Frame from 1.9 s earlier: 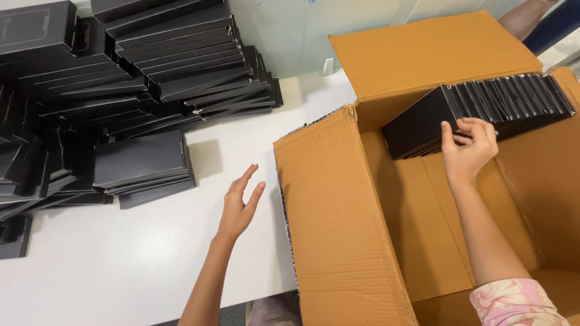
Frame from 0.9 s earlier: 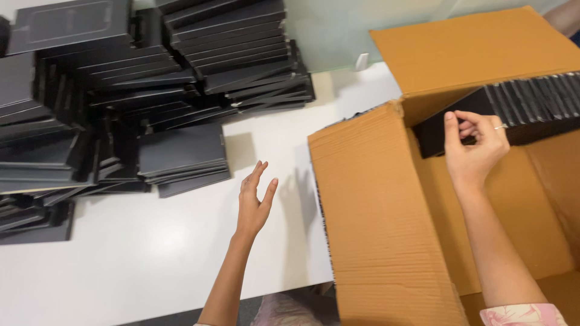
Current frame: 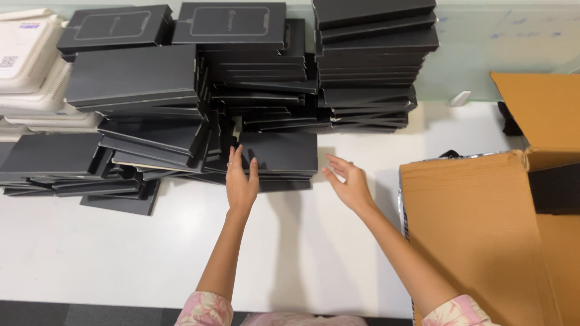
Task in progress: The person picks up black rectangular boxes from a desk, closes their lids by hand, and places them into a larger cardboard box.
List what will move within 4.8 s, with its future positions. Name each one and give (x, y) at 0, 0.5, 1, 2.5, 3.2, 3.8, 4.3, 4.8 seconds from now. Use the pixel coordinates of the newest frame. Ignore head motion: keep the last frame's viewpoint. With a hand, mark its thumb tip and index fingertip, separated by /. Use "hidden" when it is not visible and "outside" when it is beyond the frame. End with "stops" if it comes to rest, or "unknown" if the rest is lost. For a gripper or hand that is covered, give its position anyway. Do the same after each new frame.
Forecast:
flat black rectangular box: (278, 151) (279, 154) (285, 186) (287, 242) (288, 240) (289, 237) (281, 239) (283, 234)
left hand: (254, 160)/(241, 147) (250, 157)/(237, 147) (263, 179)/(256, 165) (290, 246)/(288, 233) (285, 230)/(290, 228) (281, 213)/(281, 215) (284, 227)/(285, 223) (274, 234)/(282, 223)
right hand: (323, 170)/(328, 155) (314, 168)/(323, 157) (333, 206)/(334, 191) (306, 245)/(299, 235) (305, 238)/(299, 225) (298, 234)/(298, 223) (295, 234)/(295, 221) (310, 233)/(293, 220)

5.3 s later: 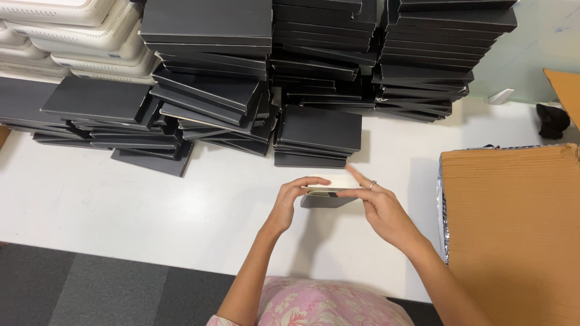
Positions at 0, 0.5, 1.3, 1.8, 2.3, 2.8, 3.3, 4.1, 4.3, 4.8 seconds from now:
left hand: (302, 190)/(326, 185) (303, 190)/(327, 185) (319, 193)/(327, 186) (305, 188)/(327, 186) (304, 188)/(328, 186) (304, 187)/(327, 183) (304, 187)/(327, 183) (304, 186)/(326, 183) (304, 185)/(327, 185) (314, 192)/(328, 186)
right hand: (370, 204)/(340, 196) (369, 203)/(338, 197) (361, 199)/(339, 199) (357, 197)/(346, 198) (338, 200)/(334, 197) (341, 203)/(334, 195) (339, 202)/(333, 200) (330, 211)/(335, 205) (332, 209)/(334, 205) (370, 185)/(371, 168)

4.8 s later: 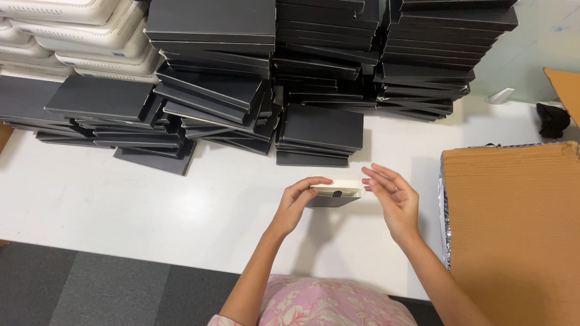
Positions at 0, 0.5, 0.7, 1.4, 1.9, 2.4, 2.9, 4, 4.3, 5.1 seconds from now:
flat black rectangular box: (333, 195) (336, 194) (336, 194) (334, 197) (333, 199) (333, 199) (333, 199) (379, 195) (464, 190) outside
left hand: (316, 190)/(330, 185) (337, 195)/(332, 187) (338, 197)/(332, 187) (326, 189)/(327, 180) (325, 196)/(326, 190) (325, 199)/(325, 193) (325, 197)/(326, 189) (332, 193)/(325, 180) (375, 180)/(369, 171) (452, 179)/(427, 165)
right hand: (372, 184)/(373, 167) (358, 193)/(360, 176) (358, 193)/(358, 179) (356, 200)/(355, 194) (353, 201)/(350, 195) (356, 204)/(349, 195) (354, 204)/(348, 196) (419, 212)/(427, 202) (515, 225)/(531, 220) outside

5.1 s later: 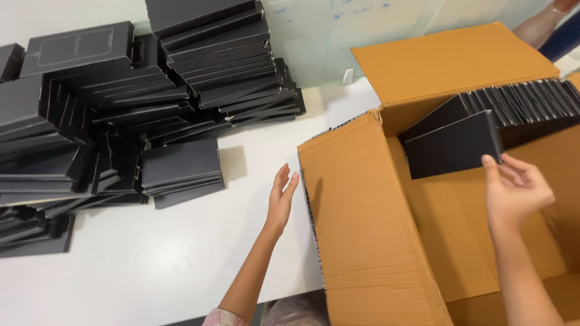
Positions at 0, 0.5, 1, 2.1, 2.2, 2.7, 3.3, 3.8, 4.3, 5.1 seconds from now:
flat black rectangular box: (452, 146) (439, 130) (437, 134) stops
flat black rectangular box: (180, 161) (180, 161) (180, 161) (180, 161) (180, 161) (179, 162) (186, 201) (213, 245) (222, 245) (233, 240)
left hand: (296, 176)/(286, 166) (290, 182)/(280, 173) (280, 185)/(271, 177) (152, 171)/(140, 165) (151, 172)/(140, 166) (147, 175)/(142, 168) (183, 209)/(169, 188) (216, 249)/(216, 234) (227, 243)/(221, 226) (234, 246)/(230, 235)
right hand: (489, 161)/(501, 158) (468, 134)/(477, 132) (462, 130)/(472, 131) (224, 170)/(235, 151) (221, 173)/(234, 153) (219, 170)/(231, 160) (237, 216)/(246, 199) (231, 246)/(226, 231) (238, 241)/(232, 228) (250, 241)/(234, 231)

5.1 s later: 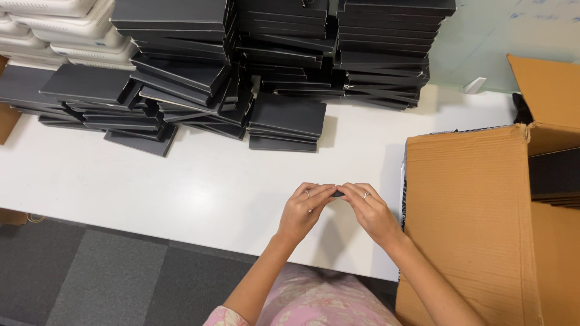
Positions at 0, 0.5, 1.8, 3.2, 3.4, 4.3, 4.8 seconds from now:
flat black rectangular box: (336, 193) (336, 199) (334, 193) (332, 191) (333, 190) (332, 181) (330, 180)
left hand: (332, 199)/(334, 188) (336, 205)/(333, 185) (329, 183)/(327, 175) (329, 192)/(323, 177) (329, 192)/(323, 178) (313, 174)/(322, 168) (313, 174)/(321, 167)
right hand: (347, 200)/(341, 185) (350, 198)/(345, 189) (349, 195)/(348, 182) (347, 194)/(342, 178) (350, 192)/(343, 177) (362, 192)/(345, 190) (364, 189)/(344, 186)

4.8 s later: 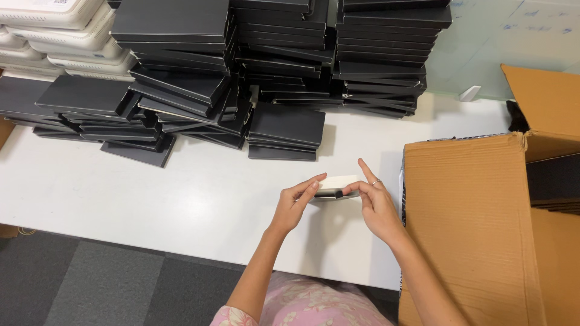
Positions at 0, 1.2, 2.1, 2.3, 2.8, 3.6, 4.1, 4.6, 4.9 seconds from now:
left hand: (316, 183)/(324, 177) (307, 177)/(323, 174) (332, 190)/(326, 170) (339, 189)/(327, 171) (340, 192)/(330, 162) (336, 190)/(338, 182) (329, 192)/(334, 183) (330, 194)/(332, 176) (332, 193)/(335, 176)
right hand: (366, 198)/(347, 195) (370, 189)/(362, 179) (362, 191)/(358, 183) (363, 192)/(358, 184) (364, 189)/(365, 174) (359, 191)/(358, 183) (354, 192)/(352, 185) stops

